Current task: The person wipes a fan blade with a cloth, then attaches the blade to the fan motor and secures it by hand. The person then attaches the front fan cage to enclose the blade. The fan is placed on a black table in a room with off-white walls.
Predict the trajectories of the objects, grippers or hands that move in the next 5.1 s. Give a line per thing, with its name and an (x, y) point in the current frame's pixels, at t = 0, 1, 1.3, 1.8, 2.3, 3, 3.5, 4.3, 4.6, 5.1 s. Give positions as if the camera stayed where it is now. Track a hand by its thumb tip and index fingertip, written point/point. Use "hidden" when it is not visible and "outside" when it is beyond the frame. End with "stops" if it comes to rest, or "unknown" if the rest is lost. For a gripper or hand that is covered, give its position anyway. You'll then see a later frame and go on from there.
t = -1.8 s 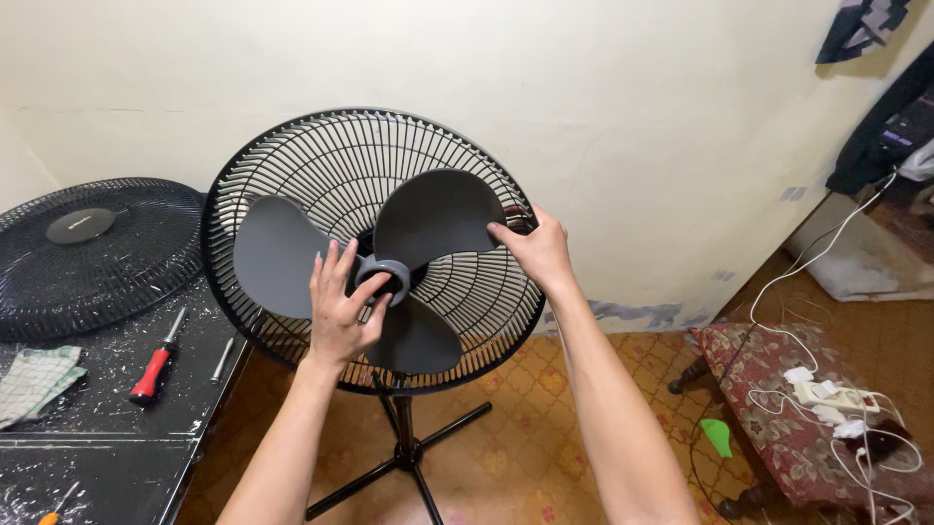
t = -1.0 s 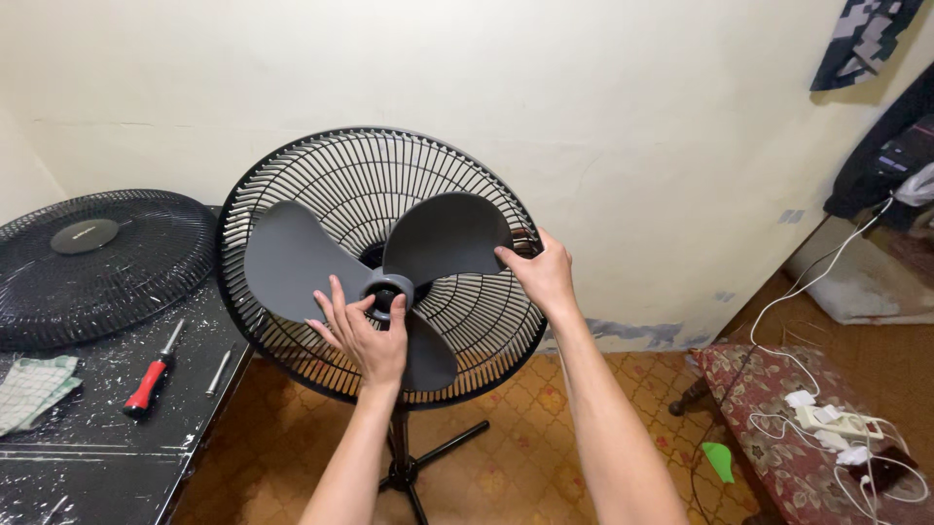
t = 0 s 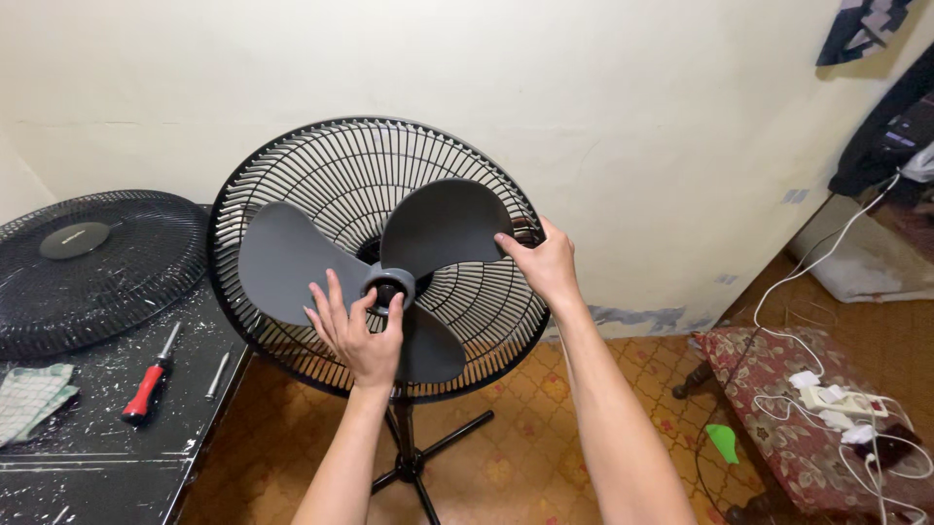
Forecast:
left hand: (399, 299)/(377, 294) (396, 307)/(379, 297) (404, 305)/(381, 301) (371, 314)/(395, 290) (376, 310)/(393, 286) (403, 299)/(381, 288) (379, 319)/(395, 293) (396, 306)/(395, 286) (384, 310)/(393, 287) (371, 302)/(370, 293)

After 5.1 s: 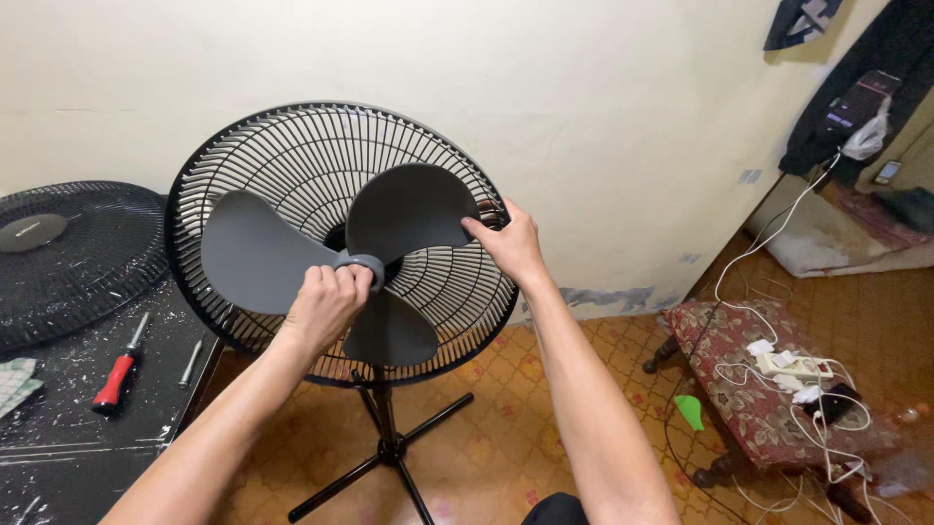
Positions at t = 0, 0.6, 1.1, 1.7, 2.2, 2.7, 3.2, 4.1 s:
gray three-blade fan propeller: (358, 268) (359, 268) (367, 264) (366, 254) (376, 251) (374, 247) (387, 257) (380, 256)
black blade locking nut: (360, 276) (360, 276) (367, 273) (366, 261) (372, 261) (370, 255) (376, 261) (376, 261)
left hand: (345, 285)/(343, 275) (359, 282)/(346, 275) (379, 277)/(349, 284) (258, 252)/(226, 254) (289, 257)/(286, 251) (275, 231)/(263, 224) (196, 243)/(209, 233) (220, 284)/(187, 258)
right hand: (467, 221)/(477, 208) (471, 216)/(480, 209) (494, 200)/(499, 198) (391, 286)/(399, 277) (363, 272)/(378, 250) (366, 270)/(373, 244) (412, 277)/(423, 250) (412, 287)/(420, 266)

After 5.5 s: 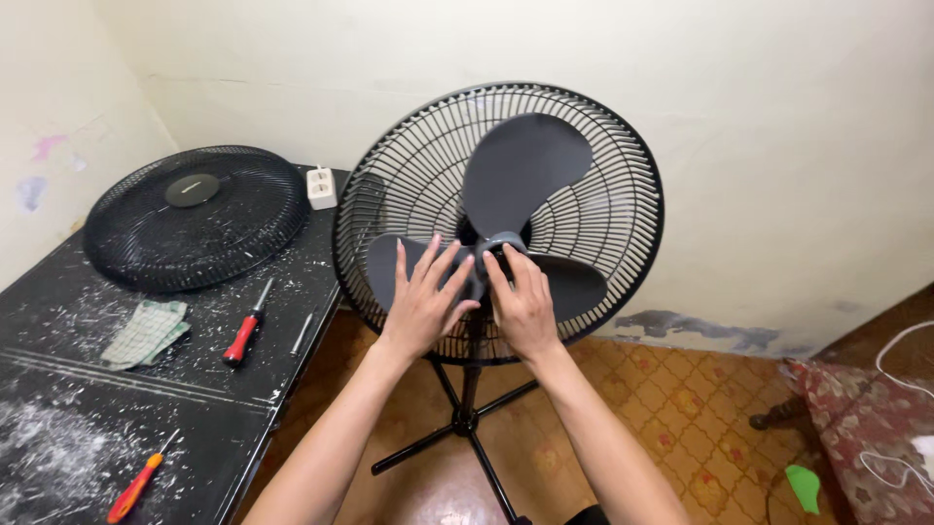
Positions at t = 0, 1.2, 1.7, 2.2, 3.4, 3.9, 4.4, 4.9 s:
green checkered cloth: (146, 334) (146, 334) (146, 334) (146, 334) (181, 317) (204, 339) stops
small orange and red screwdriver: (137, 486) (141, 466) (197, 371) (268, 312) (278, 320) stops
left hand: (467, 303)/(465, 259) (162, 481)/(121, 470) (204, 383)/(194, 379) (275, 320)/(264, 320) (193, 329)/(171, 310) (120, 311)/(112, 305) (67, 297)/(103, 296) (72, 274)/(110, 277)
right hand: (496, 285)/(489, 254) (293, 335)/(287, 313) (307, 332)/(307, 309) (319, 338)/(316, 303) (322, 340)/(312, 302) (307, 306)/(305, 277) (308, 222)/(315, 227) (298, 207)/(301, 213)

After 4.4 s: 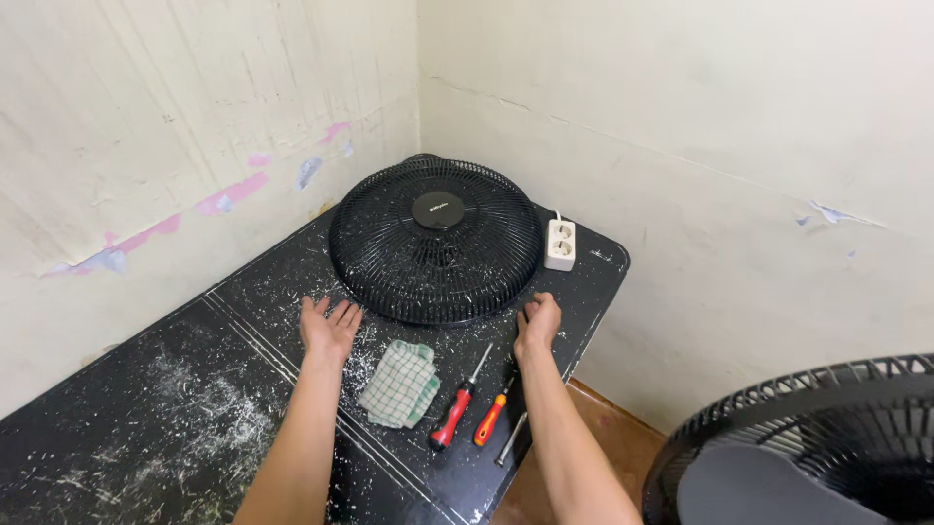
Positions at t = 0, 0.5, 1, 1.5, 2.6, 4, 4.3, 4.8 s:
black front fan cage: (436, 233) (436, 233) (406, 231) (265, 269) (117, 435) (230, 515) outside outside
green checkered cloth: (398, 385) (398, 385) (398, 385) (397, 368) (360, 329) (440, 421) (493, 360) (395, 297)
left hand: (305, 298)/(327, 298) (314, 273)/(337, 278) (300, 286)/(324, 273) (114, 389)/(166, 392) outside outside outside outside
right hand: (539, 291)/(537, 292) (528, 265)/(523, 268) (504, 272)/(500, 265) (417, 332)/(419, 329) (326, 402)/(325, 349) (523, 440)/(464, 399) (505, 405)/(517, 375) (372, 324)/(404, 308)

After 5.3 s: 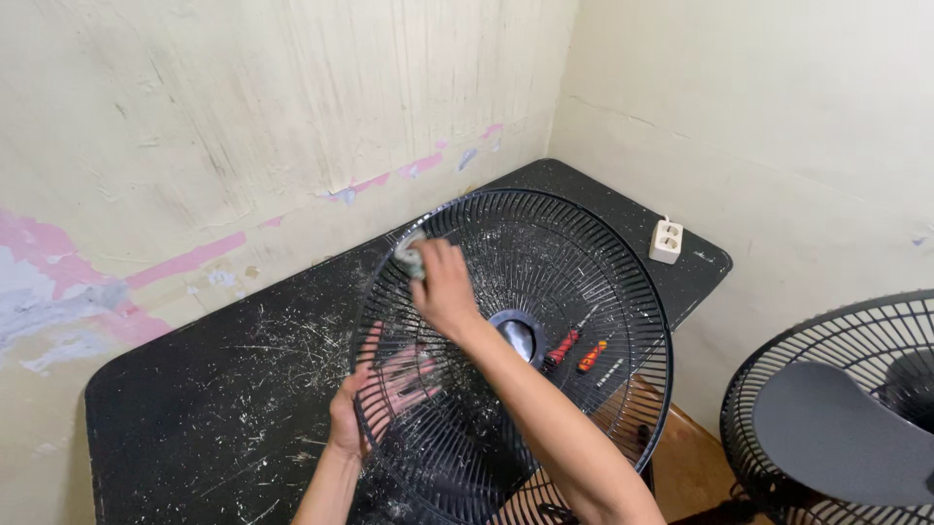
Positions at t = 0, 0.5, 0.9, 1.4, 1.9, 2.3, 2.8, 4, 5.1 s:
black front fan cage: (511, 344) (485, 327) (490, 375) (498, 379) (497, 344) (528, 364) (510, 339) (353, 284) (626, 368)
green checkered cloth: (412, 255) (468, 487) (598, 255) (572, 267) (533, 411) (436, 343) (579, 315) (508, 383) (503, 389)
left hand: (363, 369)/(382, 328) (324, 348)/(348, 303) (343, 368)/(365, 321) (340, 396)/(368, 331) (349, 379)/(359, 323) (381, 390)/(390, 340) (374, 391)/(374, 332) (249, 396)/(227, 350) (430, 381)/(471, 366)
right hand: (423, 281)/(421, 249) (497, 491)/(468, 486) (587, 316)/(571, 293) (601, 307)/(557, 279) (538, 481)/(516, 430) (434, 413)/(410, 372) (576, 350)/(565, 307) (501, 422)/(498, 385) outside/(813, 482)

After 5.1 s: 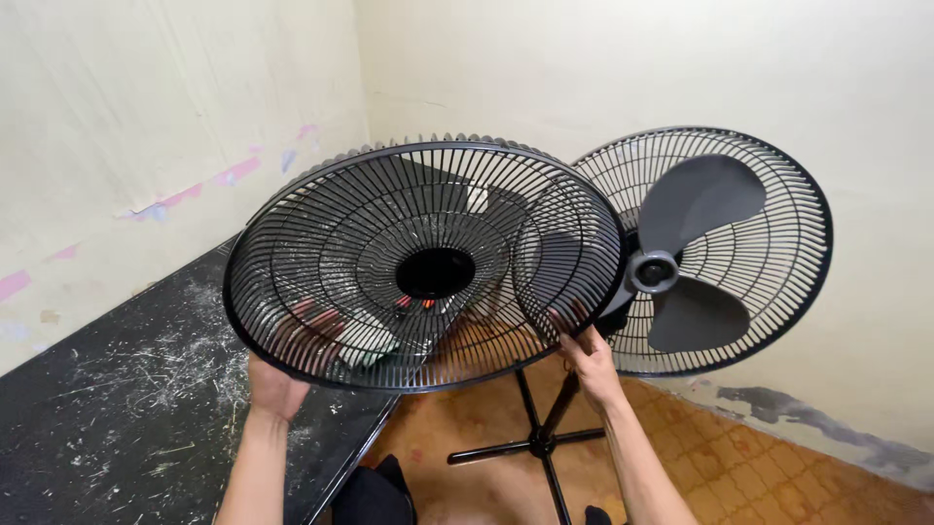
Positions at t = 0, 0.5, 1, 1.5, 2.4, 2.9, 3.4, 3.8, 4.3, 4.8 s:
black front fan cage: (429, 268) (439, 247) (378, 322) (351, 328) (517, 280) (651, 294) (657, 292) (637, 281) (633, 269) (631, 269)
left hand: (270, 322)/(307, 304) (279, 280)/(305, 295) (208, 289)/(232, 305) (159, 313)/(188, 324) (358, 343)/(382, 339) (560, 365)/(551, 346) (576, 366)/(577, 367) (561, 357)/(562, 351) (573, 361)/(554, 352) (576, 359)/(575, 359)
right hand: (564, 339)/(568, 310) (570, 311)/(578, 290) (524, 289)/(536, 270) (497, 294)/(504, 252) (694, 230)/(691, 208) (781, 223)/(827, 186) (759, 231)/(807, 190) (730, 214)/(781, 167) (729, 191)/(762, 155) (718, 196)/(755, 154)

